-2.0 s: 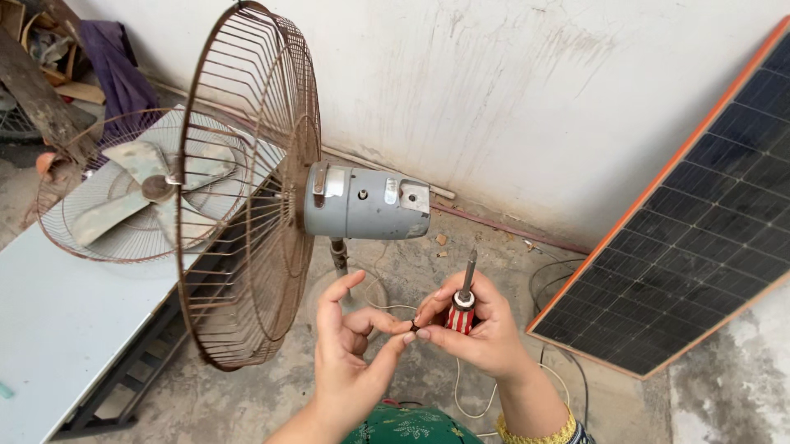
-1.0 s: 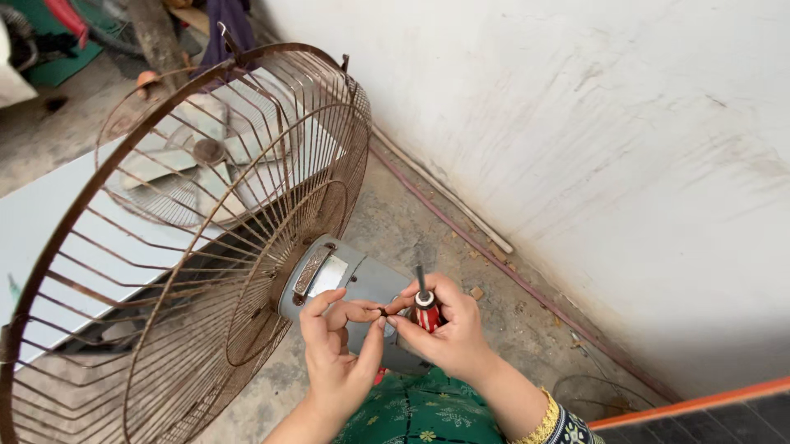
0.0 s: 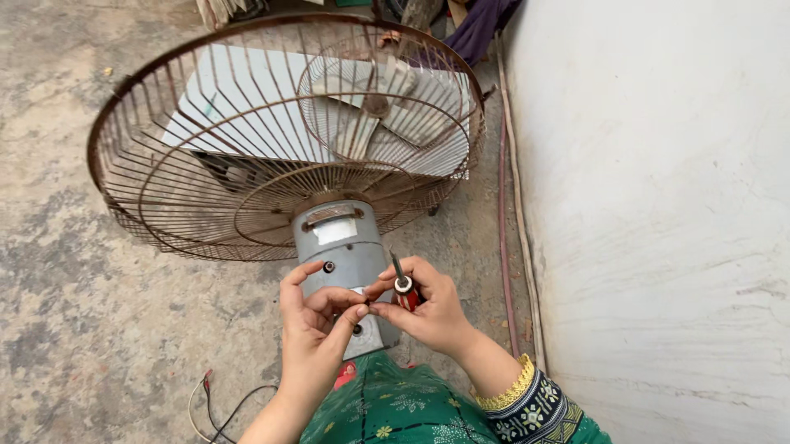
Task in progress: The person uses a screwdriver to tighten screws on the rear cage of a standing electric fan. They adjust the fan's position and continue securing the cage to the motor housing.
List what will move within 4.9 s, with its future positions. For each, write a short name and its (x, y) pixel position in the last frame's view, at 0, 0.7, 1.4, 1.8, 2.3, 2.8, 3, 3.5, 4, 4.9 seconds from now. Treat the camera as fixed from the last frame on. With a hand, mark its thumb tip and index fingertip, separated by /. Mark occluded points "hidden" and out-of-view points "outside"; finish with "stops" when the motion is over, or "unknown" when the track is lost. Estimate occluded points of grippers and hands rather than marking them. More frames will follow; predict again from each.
red-handled screwdriver: (404, 287) (425, 236) (414, 194) (403, 200) (404, 220) (403, 223) (405, 220) (403, 220) (400, 223) (407, 222)
small dark screw: (368, 302) (387, 245) (390, 202) (382, 199) (384, 211) (388, 205) (391, 203) (390, 205) (387, 207) hidden
standing fan with grey motor and rusty rear cage: (332, 215) (332, 215) (300, 224) (305, 218) (309, 217) (306, 200) (311, 193) (317, 195) (313, 203) (320, 197)
left hand: (359, 309)/(322, 265) (362, 276)/(339, 236) (381, 236)/(356, 192) (368, 230)/(354, 189) (363, 241)/(349, 199) (358, 249)/(350, 203) (360, 247)/(354, 202) (365, 247)/(362, 205) (366, 248)/(363, 210) (373, 242)/(371, 206)
right hand: (377, 307)/(387, 281) (393, 253)/(405, 229) (394, 205)/(403, 191) (385, 204)/(390, 194) (388, 217)/(394, 208) (389, 213)/(398, 209) (393, 209)/(403, 207) (392, 212)/(401, 209) (390, 212)/(398, 213) (394, 207)/(404, 213)

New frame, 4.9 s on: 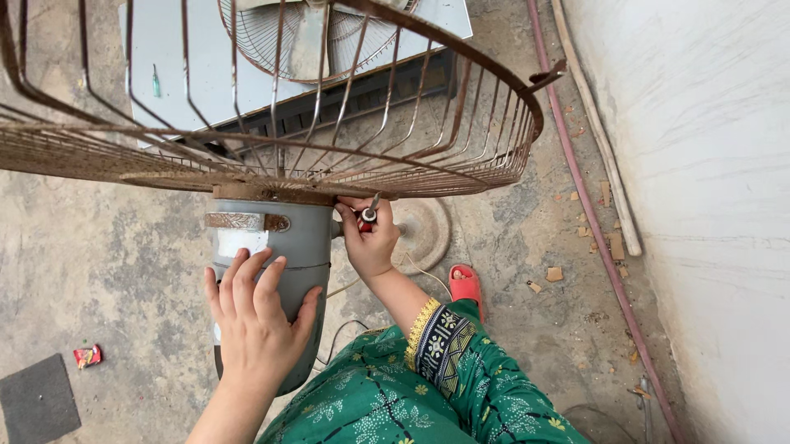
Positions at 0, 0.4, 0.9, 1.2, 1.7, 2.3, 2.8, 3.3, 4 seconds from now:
left hand: (315, 289)/(277, 258) (315, 289)/(284, 253) (316, 289)/(287, 251) stops
right hand: (343, 204)/(359, 207) (344, 196)/(364, 202) (343, 191)/(365, 198) (347, 198)/(371, 198) (347, 197)/(375, 200) (347, 195)/(376, 199) (349, 195)/(377, 201) (349, 199)/(376, 201) (353, 208)/(378, 209)

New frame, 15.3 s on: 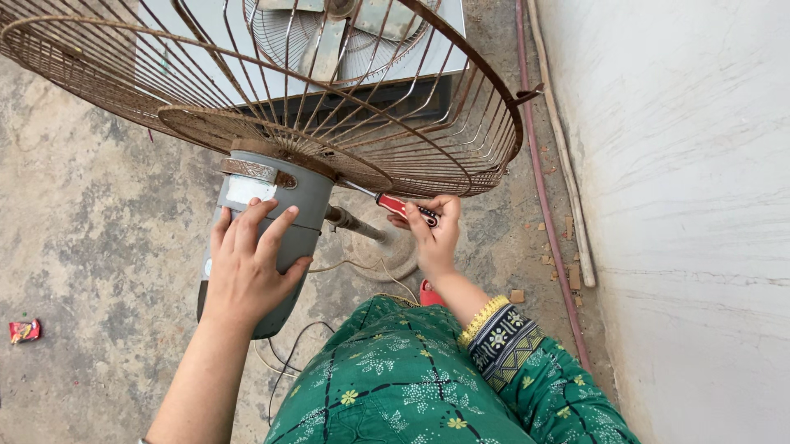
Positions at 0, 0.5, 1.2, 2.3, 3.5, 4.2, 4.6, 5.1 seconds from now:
right hand: (413, 209)/(429, 207) (399, 227)/(417, 209) (408, 225)/(431, 207) (407, 228)/(428, 217) (391, 233)/(421, 203) (399, 222)/(421, 209) (386, 229)/(410, 199) (415, 216)/(437, 206)

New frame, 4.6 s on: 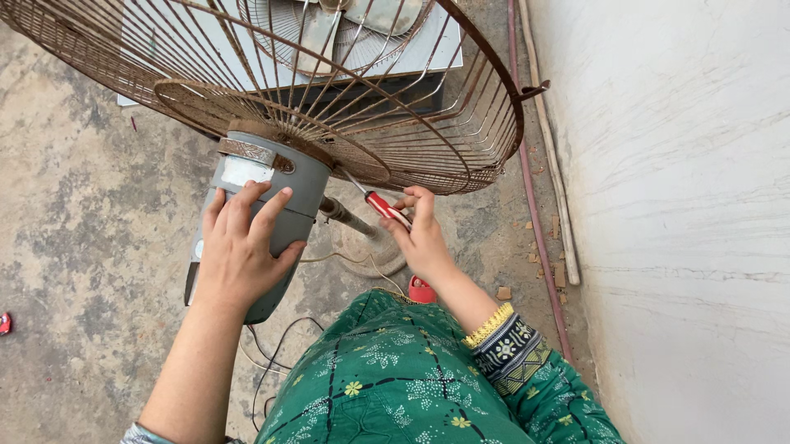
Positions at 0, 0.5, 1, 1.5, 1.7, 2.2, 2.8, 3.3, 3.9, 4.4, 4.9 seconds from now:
red-handled screwdriver: (378, 203) (388, 199) (389, 197) (389, 196) (389, 196) (389, 196) (388, 194) (386, 201) (385, 197) (394, 203) (390, 201)
right hand: (382, 220)/(407, 191) (410, 208)/(433, 199) (411, 207)/(434, 198) (411, 207)/(432, 198) (412, 206)/(432, 198) (413, 206)/(433, 198) (406, 204)/(431, 194) (391, 220)/(419, 194) (405, 203)/(428, 195) (405, 219)/(433, 205) (405, 217)/(433, 204)

